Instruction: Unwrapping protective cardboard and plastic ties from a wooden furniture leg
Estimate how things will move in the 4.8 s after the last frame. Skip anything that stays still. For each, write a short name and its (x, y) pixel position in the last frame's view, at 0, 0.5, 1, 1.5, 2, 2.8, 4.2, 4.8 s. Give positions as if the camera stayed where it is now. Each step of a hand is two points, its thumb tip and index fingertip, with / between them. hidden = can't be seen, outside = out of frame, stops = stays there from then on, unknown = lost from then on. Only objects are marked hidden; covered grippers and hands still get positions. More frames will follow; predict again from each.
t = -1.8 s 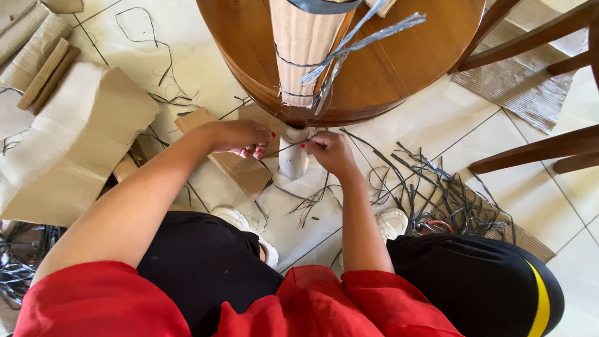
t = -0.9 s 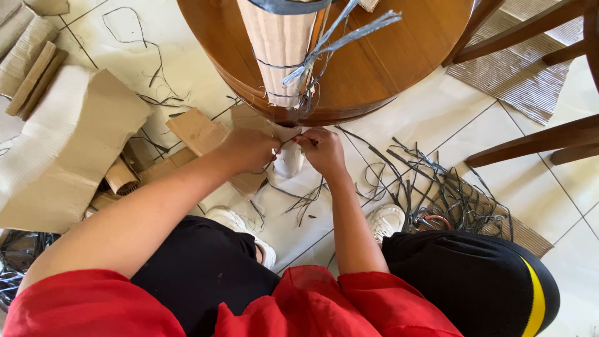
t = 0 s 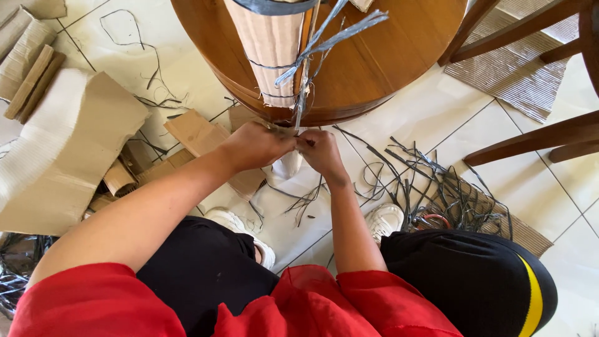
left hand: (277, 141)/(286, 143) (284, 141)/(277, 150) (288, 145)/(276, 150) (286, 152)/(274, 151) stops
right hand: (298, 143)/(298, 146) (304, 153)/(308, 161) (291, 151)/(295, 161) (287, 142)/(293, 154) (287, 145)/(288, 148) stops

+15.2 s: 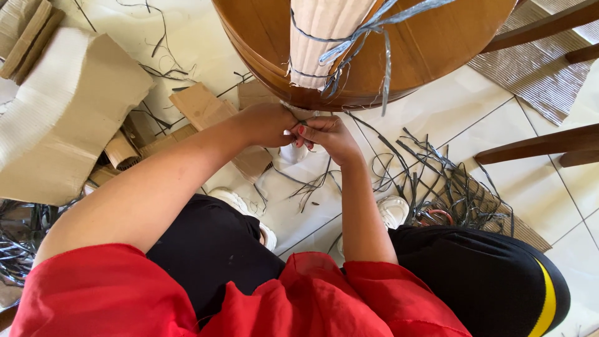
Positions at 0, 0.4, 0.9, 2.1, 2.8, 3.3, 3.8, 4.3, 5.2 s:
short dark plastic tie: (299, 123) (300, 122) (300, 121) (309, 133) (309, 135) (302, 138) stops
right hand: (298, 129)/(297, 134) (298, 128)/(297, 135) (299, 128)/(297, 132) (326, 128)/(325, 129) (328, 129)/(324, 133) (306, 167)/(298, 168) (310, 173)/(302, 174) (305, 178)/(296, 180) (318, 128)/(317, 124)

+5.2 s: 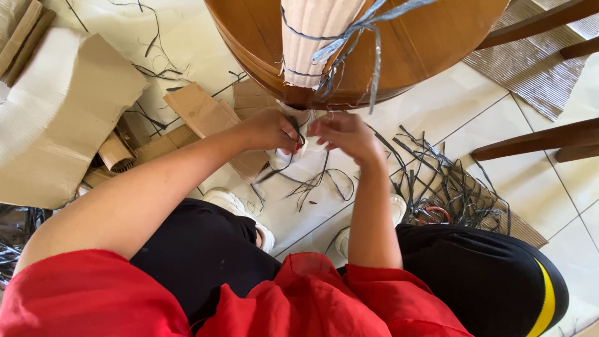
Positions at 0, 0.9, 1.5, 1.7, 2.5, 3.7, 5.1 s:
short dark plastic tie: (299, 142) (296, 147) (294, 144) (294, 140) (297, 133) (296, 128) (286, 119)
left hand: (294, 149)/(295, 148) (293, 152)/(295, 149) (287, 147)/(297, 147) (285, 146)/(293, 145) (284, 137)/(289, 138) (264, 134)/(267, 137) (233, 123)/(238, 115)
right hand: (315, 132)/(315, 128) (299, 152)/(303, 143) (297, 154)/(299, 147) (297, 151)/(298, 147) (304, 141)/(302, 135) (326, 127)/(327, 122) (309, 177)/(314, 165)

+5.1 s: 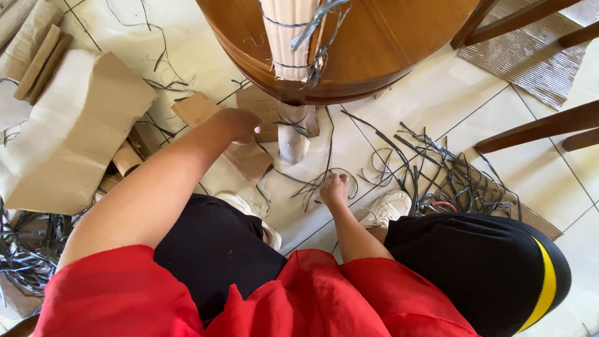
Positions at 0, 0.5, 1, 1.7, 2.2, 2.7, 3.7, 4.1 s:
right hand: (324, 190)/(329, 178) (323, 191)/(329, 174) (325, 186)/(330, 174) (329, 184)/(328, 176) (329, 183)/(324, 174) (319, 187)/(309, 181) (318, 193)/(312, 190) (318, 193)/(312, 190)

